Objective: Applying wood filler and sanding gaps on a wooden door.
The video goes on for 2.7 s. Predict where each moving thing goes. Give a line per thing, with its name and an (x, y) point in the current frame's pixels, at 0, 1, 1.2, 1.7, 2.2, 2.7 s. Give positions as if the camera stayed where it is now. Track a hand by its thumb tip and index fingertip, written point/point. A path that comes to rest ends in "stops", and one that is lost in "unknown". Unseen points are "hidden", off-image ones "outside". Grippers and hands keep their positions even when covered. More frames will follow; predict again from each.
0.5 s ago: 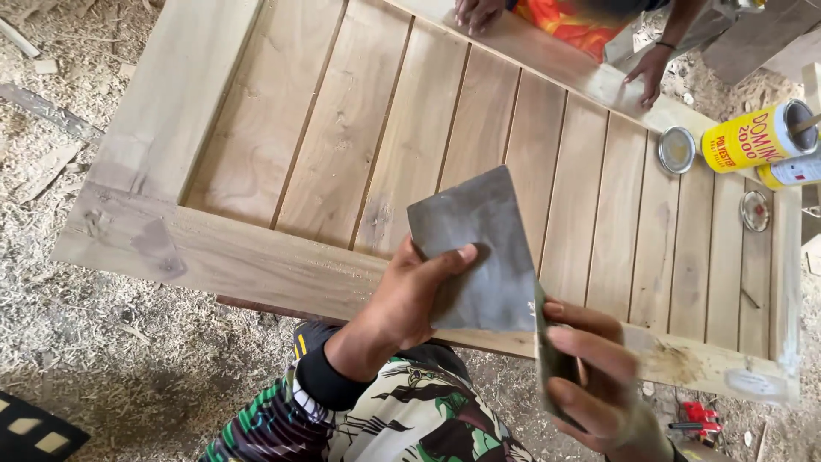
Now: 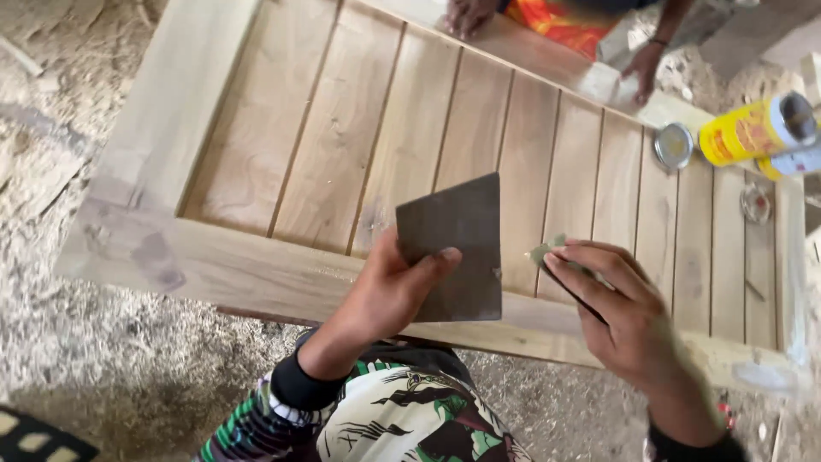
wide grey metal putty plate: (453, 252) (257, 393) (261, 437) (277, 421) (263, 425) (260, 416)
small metal scraper blade: (564, 278) (387, 175) (351, 155) (325, 171) (325, 155) (342, 177)
left hand: (451, 255)/(462, 233) (249, 386)/(252, 381) (254, 430)/(257, 423) (270, 418)/(275, 414) (259, 418)/(262, 410) (256, 416)/(260, 409)
right hand: (569, 290)/(539, 260) (398, 179)/(374, 173) (361, 156)/(339, 155) (335, 170)/(317, 158) (337, 162)/(317, 150) (357, 179)/(339, 164)

